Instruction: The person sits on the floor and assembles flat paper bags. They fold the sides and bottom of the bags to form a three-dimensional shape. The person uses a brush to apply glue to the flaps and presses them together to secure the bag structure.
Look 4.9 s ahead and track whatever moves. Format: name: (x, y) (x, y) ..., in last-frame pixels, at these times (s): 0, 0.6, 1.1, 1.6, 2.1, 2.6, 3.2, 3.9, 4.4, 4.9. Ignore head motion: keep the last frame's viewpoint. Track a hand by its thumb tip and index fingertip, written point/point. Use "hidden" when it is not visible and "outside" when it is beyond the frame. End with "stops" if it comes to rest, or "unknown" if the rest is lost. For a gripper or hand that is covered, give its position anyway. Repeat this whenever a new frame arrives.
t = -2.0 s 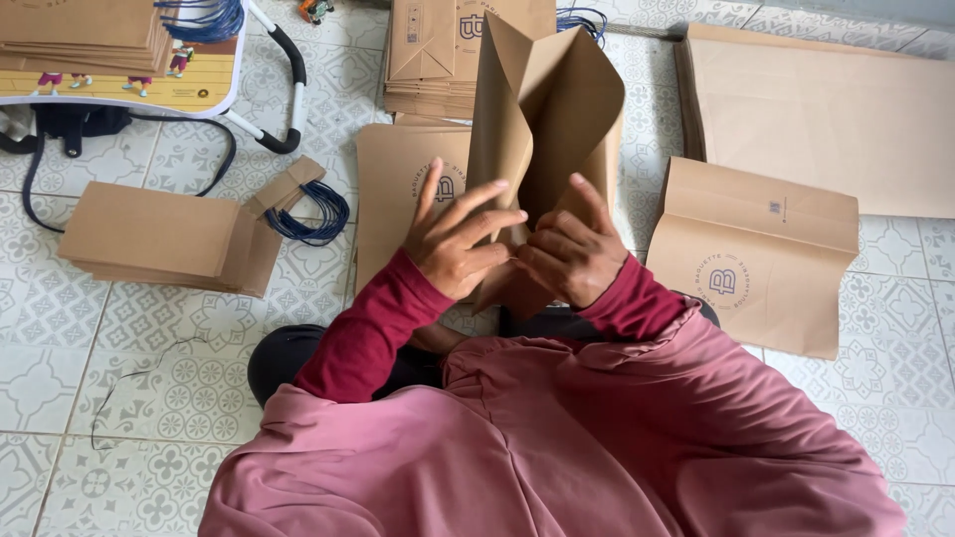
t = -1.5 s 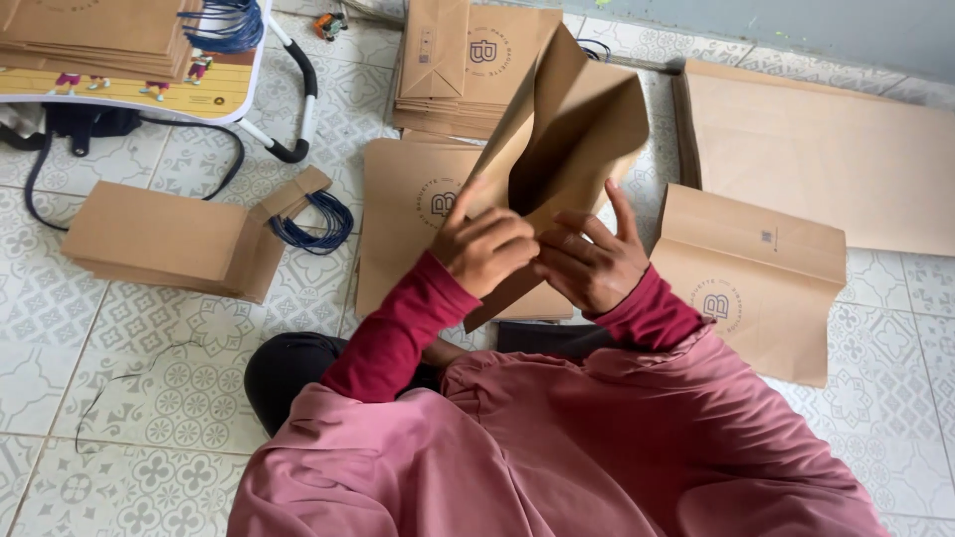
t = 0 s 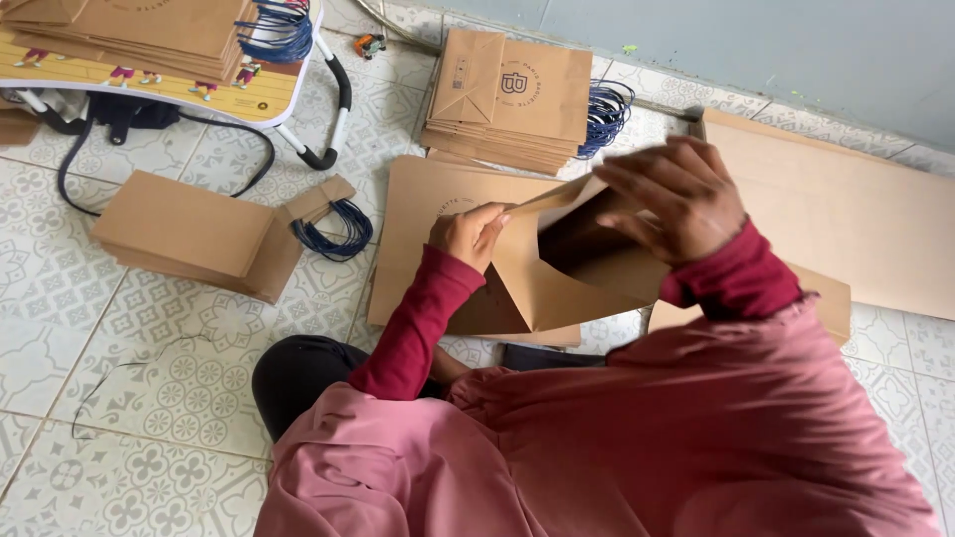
brown paper bag with logo: (564, 261) (572, 262) (540, 191) (521, 173) (568, 215) (545, 210) (541, 198) (526, 192) (534, 190) (520, 179)
left hand: (501, 215)/(515, 212) (505, 204)/(511, 199) (565, 287)/(575, 229) (550, 243)/(511, 188) (520, 270)/(513, 247) (515, 210)/(509, 200) (509, 259)/(512, 242) (488, 246)/(489, 243) (523, 254)/(533, 275) (552, 287)/(536, 262)
right hand: (598, 218)/(601, 171) (609, 175)/(606, 178) (623, 138)/(613, 126) (557, 198)/(566, 181) (589, 288)/(565, 265) (584, 226)/(569, 167) (558, 269)/(550, 249) (554, 258)/(563, 251) (561, 255)/(566, 239) (545, 260)/(565, 246)

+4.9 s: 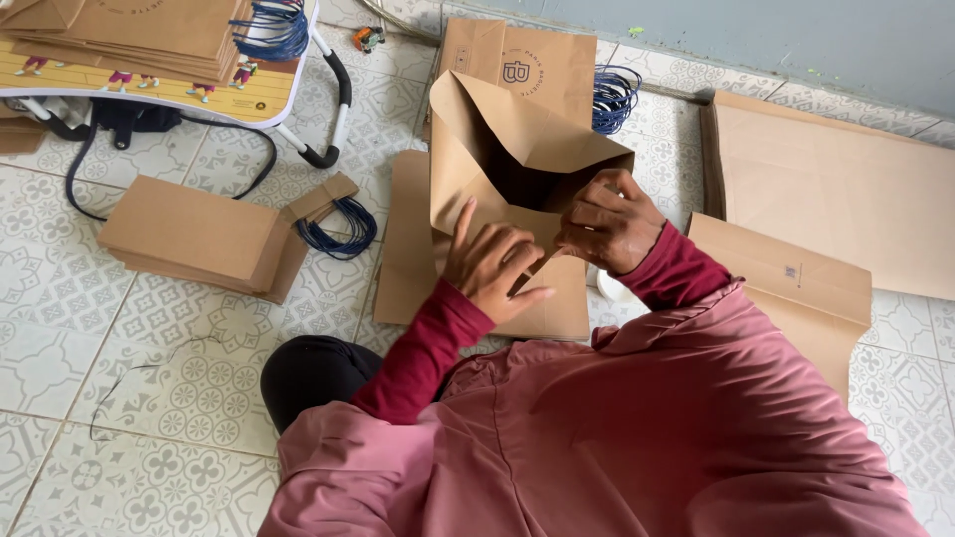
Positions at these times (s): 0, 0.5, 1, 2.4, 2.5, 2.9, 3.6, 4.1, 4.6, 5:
brown paper bag with logo: (519, 172) (514, 188) (556, 257) (481, 224) (496, 203) (501, 217) (491, 238) stops
left hand: (555, 281)/(538, 256) (495, 236)/(474, 197) (489, 214)/(499, 222) (431, 305)/(422, 280) (477, 316)/(456, 317) (451, 321)/(404, 293) (443, 300)/(440, 250) (440, 293)/(445, 271) (442, 296)/(457, 284) (457, 275)/(437, 277)
right hand: (546, 254)/(567, 239) (582, 248)/(582, 239) (556, 217)/(554, 156) (558, 271)/(577, 242) (577, 247)/(587, 211) (467, 288)/(440, 263) (542, 288)/(542, 241) (542, 284)/(537, 257) (541, 272)/(532, 267) (541, 269)/(554, 266)

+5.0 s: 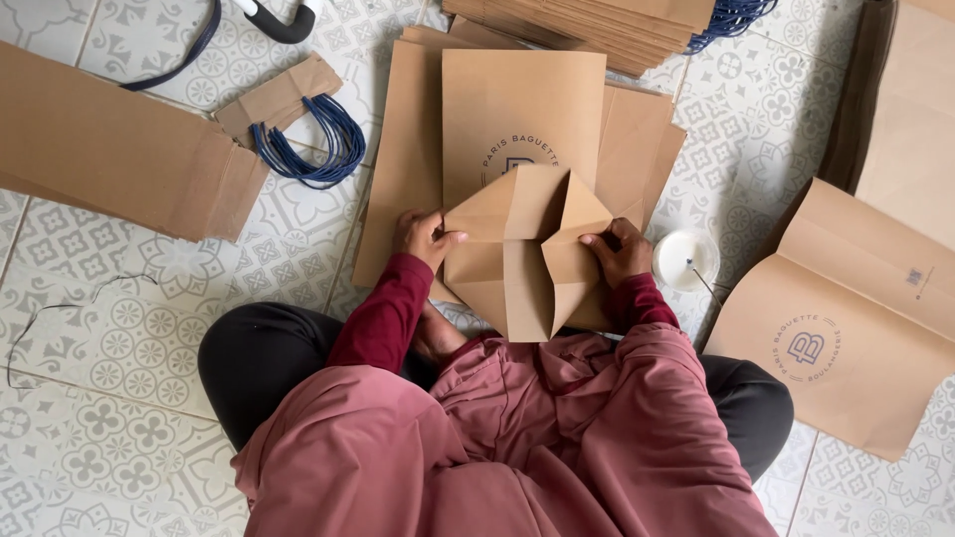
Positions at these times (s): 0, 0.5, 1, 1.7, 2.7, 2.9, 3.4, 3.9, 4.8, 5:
left hand: (469, 235)/(443, 234) (457, 227)/(441, 211) (484, 229)/(473, 190) (490, 233)/(476, 193) (490, 234)/(473, 195) (494, 242)/(472, 203) (507, 237)/(484, 197) (509, 242)/(483, 201) (485, 268)/(463, 224) (488, 277)/(465, 234)
right hand: (582, 236)/(599, 234) (584, 233)/(594, 223) (554, 230)/(571, 193) (503, 238)/(514, 196) (494, 243)/(511, 199) (497, 242)/(515, 199) (540, 223)/(542, 182) (553, 235)/(576, 199) (553, 265)/(572, 231) (564, 262)/(583, 228)

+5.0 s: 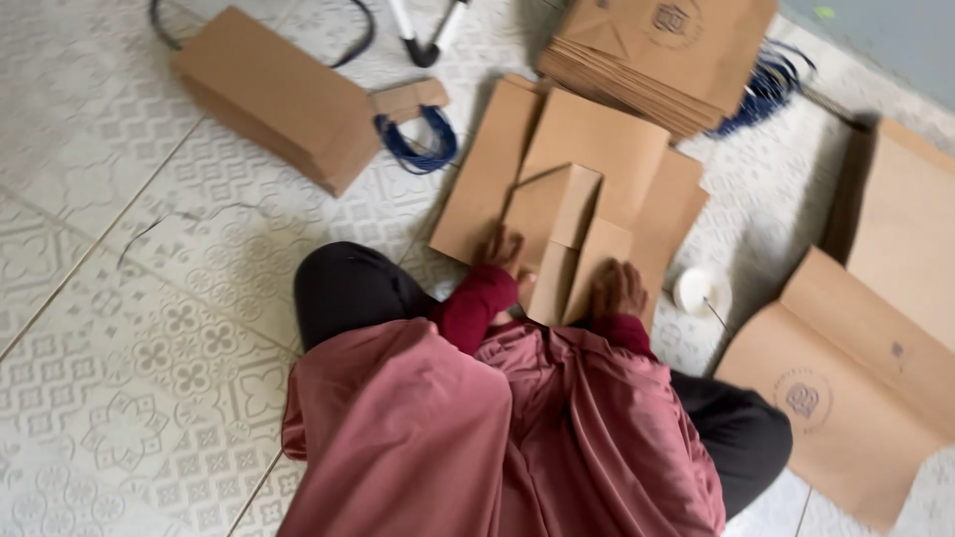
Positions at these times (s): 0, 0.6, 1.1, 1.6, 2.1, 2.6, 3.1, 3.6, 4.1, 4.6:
brown paper bag with logo: (582, 206) (550, 169) (550, 169) (550, 169) (550, 169) (588, 172) (602, 175) stops
rectangular cardboard insert: (266, 90) (266, 90) (291, 88) (267, 62) (465, 139) (622, 256) (580, 239) stops
left hand: (535, 273)/(522, 236) (299, 118)/(276, 86) (233, 47)/(205, 24) (183, 14)/(176, 2) (344, 113)/(359, 102) (532, 235)/(518, 184) (522, 228)/(517, 186) (526, 230)/(520, 190) (530, 229)/(522, 192) (533, 239)/(525, 201)
right hand: (595, 285)/(616, 259) (437, 205)/(445, 176) (315, 103)/(341, 63) (336, 80)/(350, 53) (535, 187)/(557, 179) (671, 291)/(692, 281) (631, 264)/(649, 249) (624, 261)/(643, 243) stops

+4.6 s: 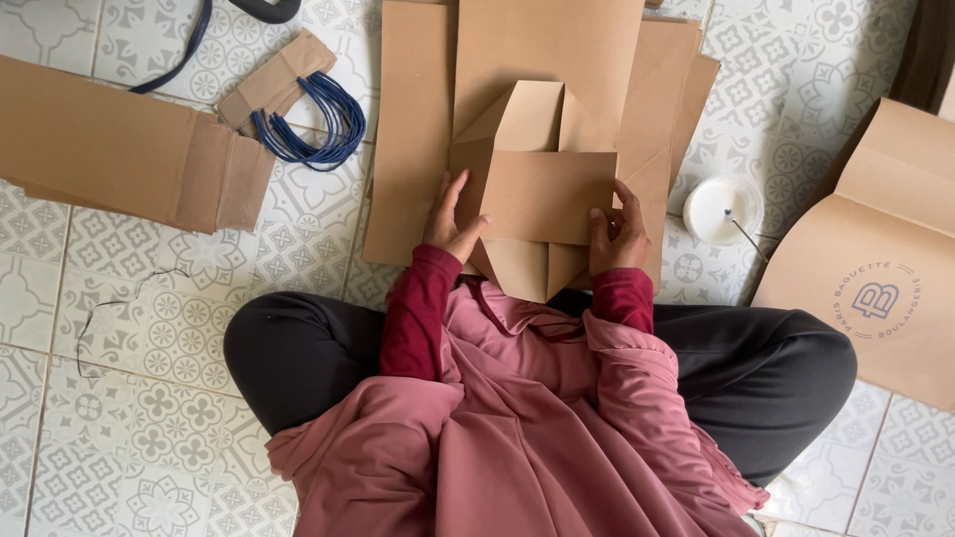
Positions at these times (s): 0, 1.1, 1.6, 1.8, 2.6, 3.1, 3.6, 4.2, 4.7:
brown paper bag with logo: (542, 122) (536, 127) (536, 119) (532, 127) (528, 139) (530, 140) (530, 139) (528, 134) (518, 143)
thin glue brush: (746, 234) (746, 234) (746, 234) (746, 234) (746, 234) (746, 234) (746, 234) (746, 234) (726, 234)
left hand: (488, 218)/(466, 170) (529, 205)/(502, 178) (566, 208)/(500, 175) (567, 211)/(502, 180) (526, 236)/(517, 183) (534, 242)/(521, 188) (536, 240)/(521, 189) (545, 246)/(517, 190) (540, 250)/(512, 188)
right hand: (601, 213)/(618, 182) (613, 195)/(591, 197) (609, 210)/(605, 178) (627, 223)/(628, 195) (563, 219)/(567, 190) (569, 218)/(581, 187) (568, 219)/(581, 188) (562, 229)/(572, 194) (684, 214)/(693, 190)

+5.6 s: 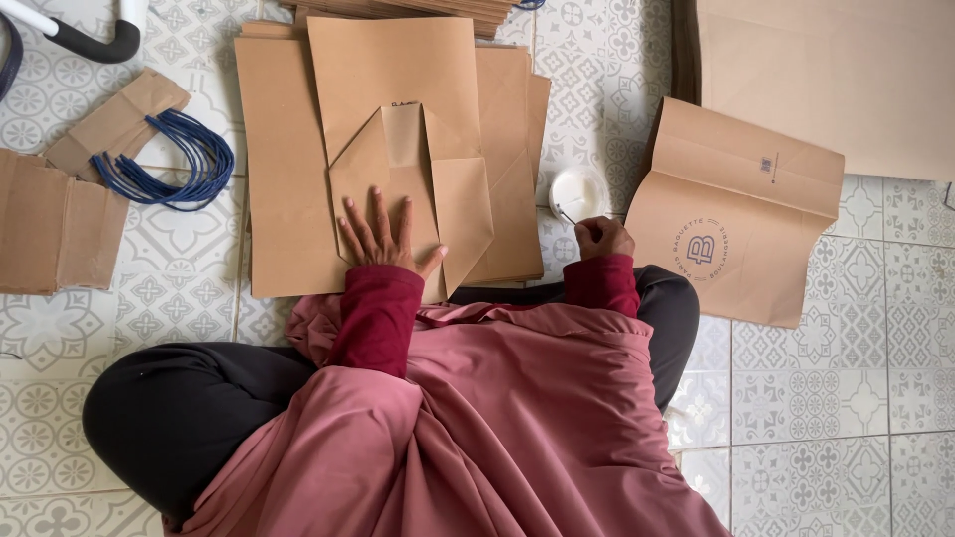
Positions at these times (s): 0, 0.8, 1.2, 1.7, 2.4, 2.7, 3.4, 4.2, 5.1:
brown paper bag with logo: (403, 157) (404, 156) (403, 145) (406, 133) stops
thin glue brush: (569, 218) (565, 203) (410, 157) (373, 134) (380, 126) (359, 152) (361, 157) (338, 115) (359, 160)
right hand: (577, 230)/(579, 228) (584, 216)/(580, 219) (443, 166)/(444, 160) (407, 143)/(403, 138) (411, 135)/(408, 130) (393, 159)/(387, 157) (394, 165)/(387, 165) (378, 125)/(381, 122) (392, 172)/(401, 171)

